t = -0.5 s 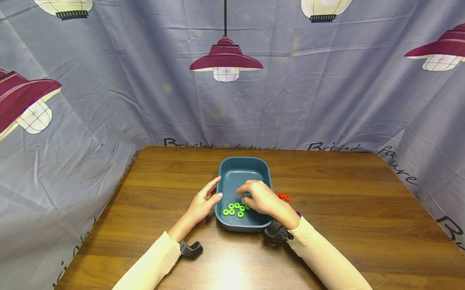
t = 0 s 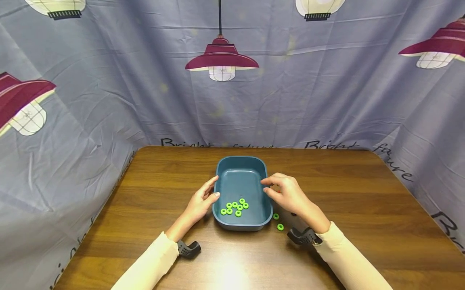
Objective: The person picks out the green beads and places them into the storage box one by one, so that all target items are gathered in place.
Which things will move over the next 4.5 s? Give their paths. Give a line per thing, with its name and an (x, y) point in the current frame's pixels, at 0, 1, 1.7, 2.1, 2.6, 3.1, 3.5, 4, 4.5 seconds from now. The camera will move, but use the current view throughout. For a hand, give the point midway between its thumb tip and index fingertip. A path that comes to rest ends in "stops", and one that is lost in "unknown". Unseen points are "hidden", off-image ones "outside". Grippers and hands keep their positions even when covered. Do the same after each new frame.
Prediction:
green ring bead: (276, 216) (276, 216) (276, 216) (275, 216) (277, 213) (280, 192) (259, 190) (236, 203) (235, 206)
right hand: (267, 187) (281, 213) (279, 218) (280, 218) (282, 215) (285, 194) (263, 191) (241, 205) (239, 210)

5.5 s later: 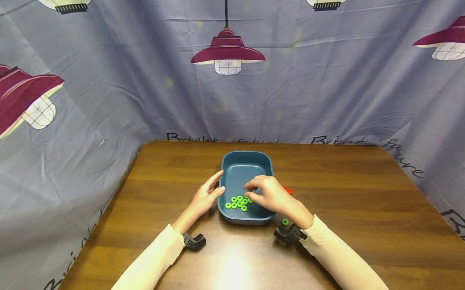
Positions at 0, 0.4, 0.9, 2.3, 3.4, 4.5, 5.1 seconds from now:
green ring bead: (285, 222) (285, 222) hidden (287, 214) (267, 184) (247, 201) (247, 202)
right hand: (250, 193) (287, 190) (287, 219) (289, 218) (269, 186) (250, 207) (250, 205)

